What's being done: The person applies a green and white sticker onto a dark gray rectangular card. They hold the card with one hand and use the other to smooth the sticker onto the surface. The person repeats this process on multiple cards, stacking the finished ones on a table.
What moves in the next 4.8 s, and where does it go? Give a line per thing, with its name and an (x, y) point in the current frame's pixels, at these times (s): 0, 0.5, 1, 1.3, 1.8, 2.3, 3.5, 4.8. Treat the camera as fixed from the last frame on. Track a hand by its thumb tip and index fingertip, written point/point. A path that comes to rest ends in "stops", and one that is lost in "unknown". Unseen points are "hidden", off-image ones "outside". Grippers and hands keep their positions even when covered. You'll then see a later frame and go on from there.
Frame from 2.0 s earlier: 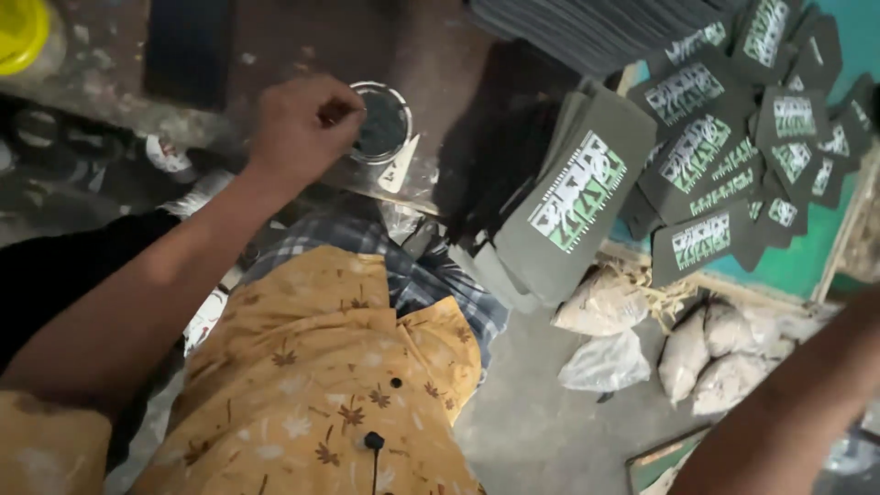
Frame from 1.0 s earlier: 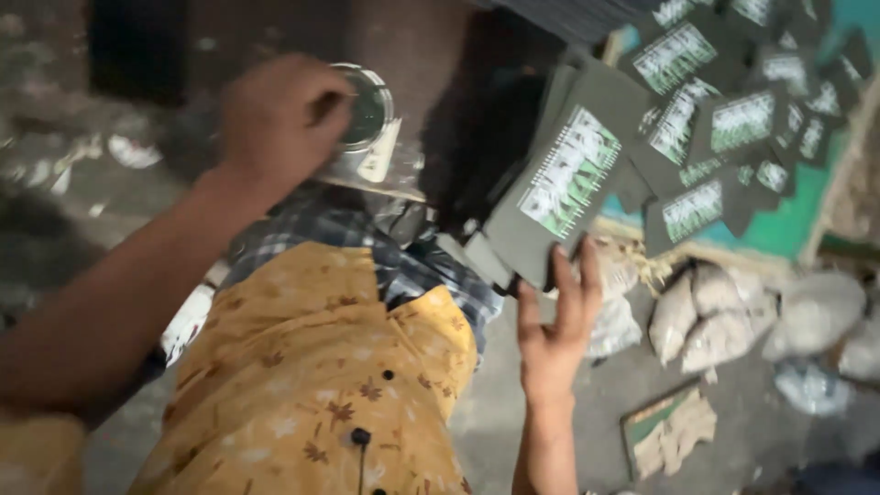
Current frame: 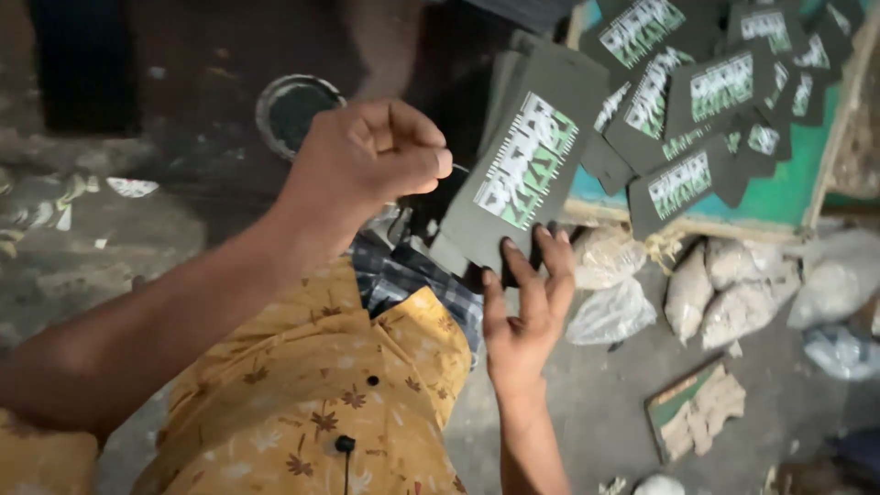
thin needle-like tool: (459, 168) (519, 148) (514, 147) (511, 149) (509, 152) (509, 151) (502, 193) (303, 89)
left hand: (439, 158)/(434, 150) (509, 151)/(503, 142) (505, 152)/(502, 143) (503, 150)/(498, 144) (503, 150)/(497, 146) (501, 151)/(494, 146) (493, 189)/(491, 187) (295, 90)/(295, 86)

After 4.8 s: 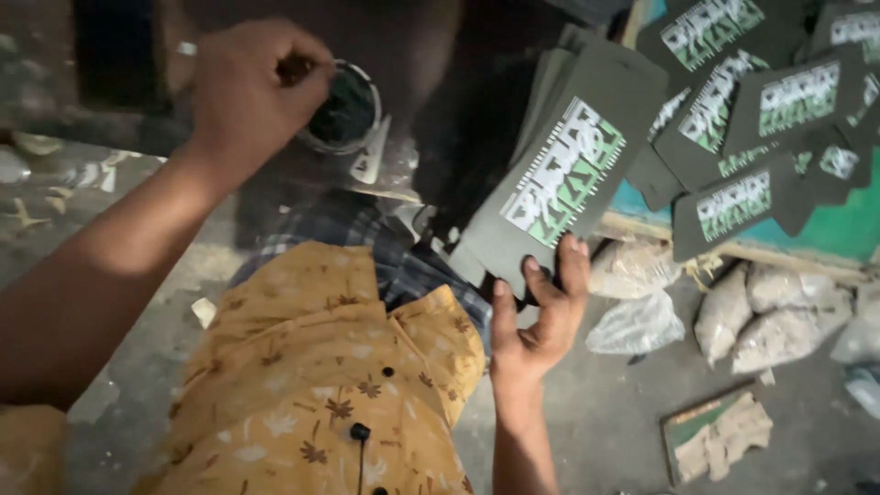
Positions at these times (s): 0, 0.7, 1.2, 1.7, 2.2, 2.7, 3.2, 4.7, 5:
thin needle-like tool: (337, 67) hidden hidden (534, 193) (533, 192) (531, 196) (526, 180) (526, 192) (520, 208)
left hand: (328, 67)/(328, 63) (332, 111)/(330, 100) (363, 115)/(357, 104) (525, 195)/(520, 194) (520, 193)/(515, 192) (518, 196)/(515, 195) (518, 182)/(514, 182) (515, 194)/(512, 192) (509, 207)/(506, 204)

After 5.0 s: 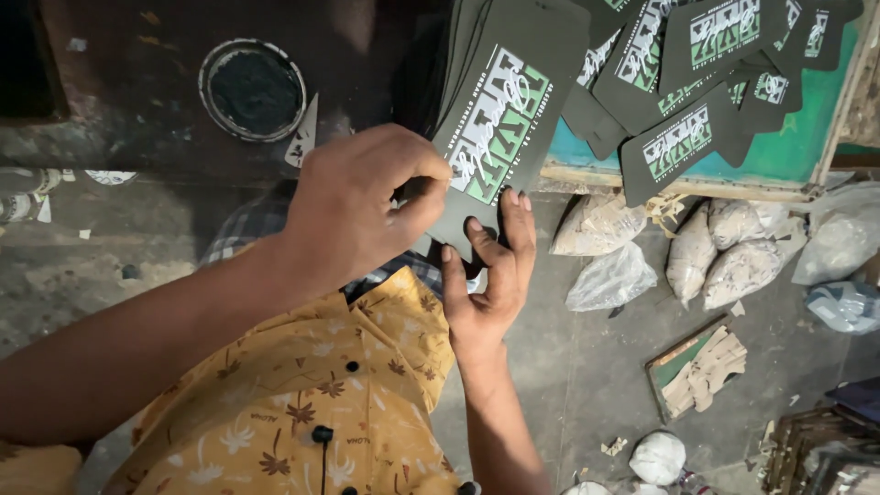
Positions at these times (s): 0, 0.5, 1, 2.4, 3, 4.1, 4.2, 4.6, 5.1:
thin needle-like tool: (451, 179) (452, 176) (450, 181) (440, 168) (474, 161) hidden hidden hidden hidden
gray card with green-white print: (498, 124) (498, 124) (496, 130) (478, 202) stops
left hand: (441, 179)/(434, 177) (442, 175)/(435, 174) (440, 184)/(436, 181) (429, 179)/(424, 161) (463, 168)/(458, 155) (483, 159)/(480, 150) (500, 156)/(499, 142) (506, 156)/(504, 147) (506, 162)/(503, 153)
right hand: (448, 248)/(470, 231) (449, 248)/(469, 230) (457, 251)/(497, 212) (483, 265)/(501, 217) (476, 272)/(503, 219) stops

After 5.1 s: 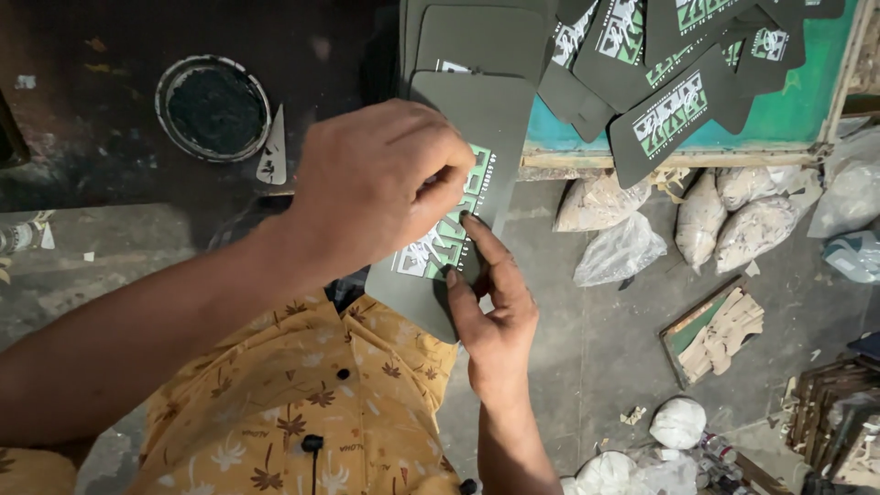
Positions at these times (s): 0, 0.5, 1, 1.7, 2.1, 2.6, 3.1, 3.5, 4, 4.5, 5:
thin needle-like tool: hidden hidden hidden hidden hidden (155, 75) (205, 131) (211, 141) (208, 142) (211, 139) (207, 145)
gray card with green-white print: (443, 209) (445, 209) (446, 206) (448, 207) (447, 209) (691, 78) outside outside outside hidden hidden
gray card with green-white print: (478, 45) (478, 45) (478, 45) (478, 45) (478, 45) (478, 45) (478, 45) (456, 140) (798, 59) (610, 90) (610, 90)
left hand: (464, 167)/(456, 160) (467, 164)/(458, 156) (470, 161)/(457, 159) (473, 157)/(462, 150) (478, 154)/(461, 151) (152, 85)/(142, 73) (193, 137)/(184, 127) (199, 143)/(191, 137) (197, 145)/(189, 137) (202, 149)/(189, 136) (200, 153)/(188, 145)
right hand: (450, 284)/(471, 225) (450, 282)/(472, 225) (452, 282)/(473, 224) (453, 282)/(472, 222) (452, 282)/(470, 225) (717, 163)/(761, 104) (498, 220)/(543, 171) (463, 220)/(503, 191) (752, 159)/(799, 134) (463, 207)/(509, 168) (463, 201)/(502, 164)

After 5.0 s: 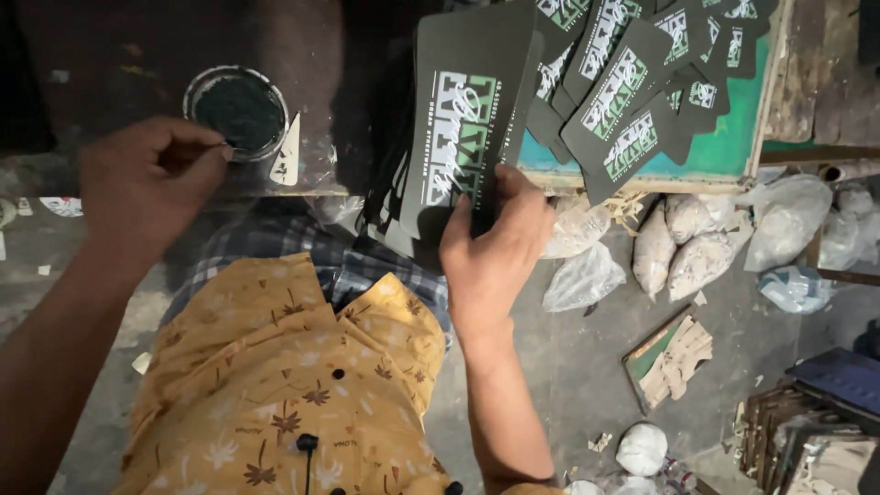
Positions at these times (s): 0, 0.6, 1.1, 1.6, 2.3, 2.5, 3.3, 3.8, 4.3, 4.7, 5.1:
thin needle-like tool: (231, 147) (229, 142) (250, 148) (264, 152) (256, 156) (252, 147) (235, 147) (229, 143) (218, 143) (213, 130) (231, 112)
gray card with green-white print: (461, 140) (768, 171) (740, 185) (540, 295) (743, 214) (684, 204) (644, 251) (728, 309) (529, 307) (629, 273) (497, 200)
gray card with green-white print: hidden (457, 139) (457, 139) (457, 139) (742, 99) (668, 77) (648, 71) (648, 71) hidden hidden hidden
gray card with green-white print: hidden hidden hidden hidden (480, 131) (480, 131) (620, 124) (771, 120) (667, 84) stops
left hand: (225, 153)/(213, 146) (221, 144)/(209, 139) (243, 157)/(235, 141) (255, 159)/(251, 144) (245, 164)/(241, 147) (241, 155)/(234, 137) (230, 158)/(221, 145) (222, 151)/(212, 135) (211, 146)/(199, 133) (202, 135)/(194, 125) (224, 116)/(217, 106)
right hand: (467, 201)/(502, 169) (724, 255)/(790, 214) (679, 255)/(723, 228) (536, 221)/(537, 197) (752, 152)/(753, 153) (700, 157)/(689, 165) (650, 171)/(647, 177) (659, 220)/(734, 200) (537, 248)/(525, 234) (669, 315)/(690, 269) (511, 254)/(529, 201)

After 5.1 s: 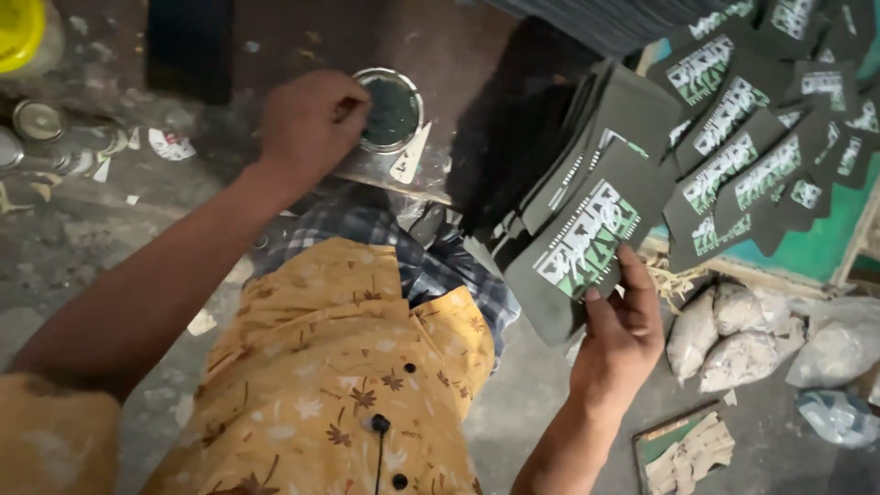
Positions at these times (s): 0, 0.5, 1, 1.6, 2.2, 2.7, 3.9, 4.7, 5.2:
thin needle-like tool: (370, 103) (411, 123) (462, 147) (601, 177) (636, 194) (637, 194) (596, 195) (600, 193) (461, 106)
gray card with green-white print: (587, 241) (588, 232) (568, 224) (560, 235) (561, 238) (560, 239) (570, 226) (570, 231) (597, 210)
left hand: (362, 105)/(360, 96) (379, 115)/(374, 105) (456, 146)/(449, 135) (589, 180)/(589, 173) (624, 195)/(631, 184) (625, 193)/(626, 185) (588, 199)/(593, 187) (586, 191)/(588, 189) (450, 107)/(448, 97)
right hand: (594, 295)/(624, 250) (596, 281)/(624, 237) (576, 264)/(598, 231) (566, 277)/(594, 238) (567, 276)/(593, 242) (566, 276)/(593, 242) (578, 271)/(604, 237) (576, 273)/(600, 240) (616, 253)/(633, 230)

